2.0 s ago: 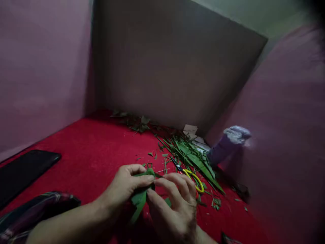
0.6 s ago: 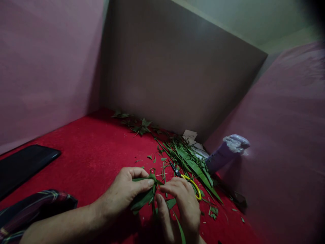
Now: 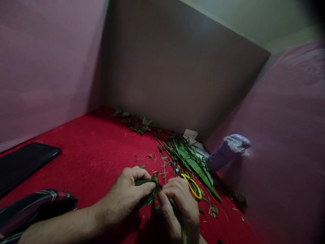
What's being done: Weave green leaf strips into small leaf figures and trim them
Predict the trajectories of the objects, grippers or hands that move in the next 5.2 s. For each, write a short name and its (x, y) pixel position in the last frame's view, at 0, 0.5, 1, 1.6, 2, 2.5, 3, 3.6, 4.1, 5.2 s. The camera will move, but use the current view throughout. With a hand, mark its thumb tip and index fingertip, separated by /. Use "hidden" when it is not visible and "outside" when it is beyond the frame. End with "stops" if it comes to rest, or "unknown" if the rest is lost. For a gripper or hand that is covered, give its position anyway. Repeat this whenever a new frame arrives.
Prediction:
woven green leaf figure: (150, 190) (152, 191) (153, 192) (153, 194) (153, 194) (152, 198) (152, 196) (153, 197) (153, 191) (153, 190)
left hand: (158, 184)/(154, 191) (159, 192)/(156, 200) (160, 195)/(155, 196) (160, 194)/(152, 196) (161, 197)/(150, 198) (158, 202)/(150, 203) (156, 201)/(151, 203) (156, 202)/(151, 207) (159, 196)/(150, 198) (159, 195)/(150, 197)
right hand: (165, 194)/(161, 202) (163, 188)/(162, 199) (162, 185)/(162, 197) (165, 191)/(164, 182) (165, 190)/(164, 180) (164, 197)/(158, 195) (162, 194)/(161, 196) (163, 198)/(161, 196) (167, 190)/(165, 185) (159, 189)/(160, 194)

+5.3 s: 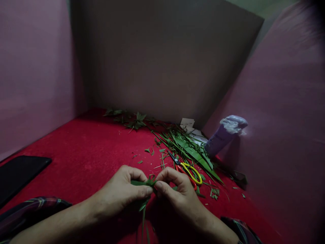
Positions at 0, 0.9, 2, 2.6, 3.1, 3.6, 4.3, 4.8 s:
woven green leaf figure: (149, 185) (147, 185) (146, 194) (147, 190) (148, 191) (149, 191) (147, 187) (147, 188)
left hand: (155, 189)/(146, 192) (149, 189)/(146, 195) (154, 197)/(147, 195) (156, 195)/(146, 193) (152, 196)/(145, 202) (152, 194)/(147, 205) (157, 190)/(148, 198) (156, 192)/(147, 199)
right hand: (156, 183)/(158, 188) (157, 181)/(160, 191) (162, 186)/(155, 188) (163, 189)/(158, 192) (161, 189)/(166, 199) (159, 191)/(164, 198) (160, 184)/(162, 194) (156, 185)/(159, 193)

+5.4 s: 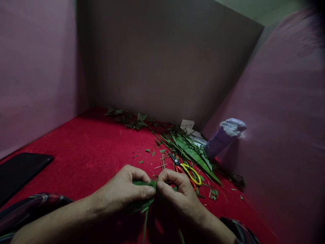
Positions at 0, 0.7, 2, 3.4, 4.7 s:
left hand: (159, 190)/(150, 195) (159, 187)/(152, 193) (158, 191)/(149, 192) (155, 199)/(150, 197) (149, 195)/(147, 194)
right hand: (158, 183)/(162, 191) (160, 180)/(164, 191) (158, 183)/(161, 192) (162, 185)/(159, 191) (162, 187)/(155, 188)

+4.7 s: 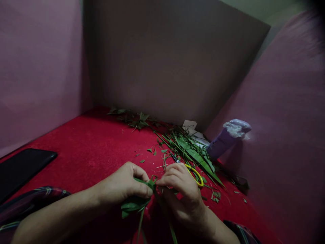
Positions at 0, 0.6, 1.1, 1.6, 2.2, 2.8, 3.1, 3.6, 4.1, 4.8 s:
left hand: (151, 194)/(149, 193) (150, 191)/(147, 191) (148, 201)/(145, 206) (144, 192)/(145, 201) (149, 196)/(149, 200) (149, 199)/(150, 202) (150, 199)/(149, 198) (158, 194)/(151, 194) (156, 192)/(151, 196) (158, 189)/(151, 195)
right hand: (164, 186)/(157, 187) (179, 176)/(168, 160) (163, 187)/(156, 177) (156, 186)/(161, 210) (153, 195)/(159, 198) (153, 191)/(157, 196) (154, 189)/(159, 194) (155, 187)/(161, 191) (156, 183)/(161, 189) (156, 182)/(162, 190)

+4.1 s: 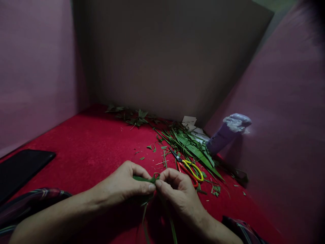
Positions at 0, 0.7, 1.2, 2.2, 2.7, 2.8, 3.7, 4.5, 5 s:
left hand: (156, 188)/(150, 193) (157, 186)/(151, 192) (158, 187)/(153, 191) (158, 191)/(153, 194) (159, 189)/(151, 194) (158, 188)/(150, 193) (156, 184)/(152, 190) stops
right hand: (156, 180)/(161, 186) (155, 180)/(162, 187) (155, 185)/(164, 189) (154, 187)/(162, 190) (154, 185)/(162, 188) (154, 184)/(161, 188) (163, 191)/(163, 190) (165, 180)/(165, 182) (168, 179)/(165, 172)

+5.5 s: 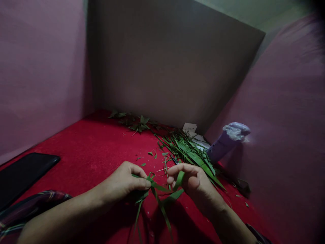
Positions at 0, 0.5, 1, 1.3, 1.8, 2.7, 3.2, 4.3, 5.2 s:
woven green leaf figure: (147, 184) (144, 183) (147, 186) (151, 194) (148, 196) (149, 196) (146, 192) (146, 190) (147, 184)
left hand: (157, 183)/(148, 189) (152, 178)/(144, 183) (153, 181)/(145, 187) (158, 200)/(151, 199) (155, 195)/(149, 198) (159, 197)/(152, 199) (152, 190)/(146, 192) (156, 188)/(145, 191) (154, 180)/(145, 185)
right hand: (188, 181)/(169, 175) (176, 217)/(165, 214) (165, 196)/(160, 187) (165, 185)/(162, 189) (163, 197)/(156, 191) (163, 195)/(163, 199) (170, 188)/(162, 192) (168, 182)/(161, 184) (165, 183)/(165, 192)

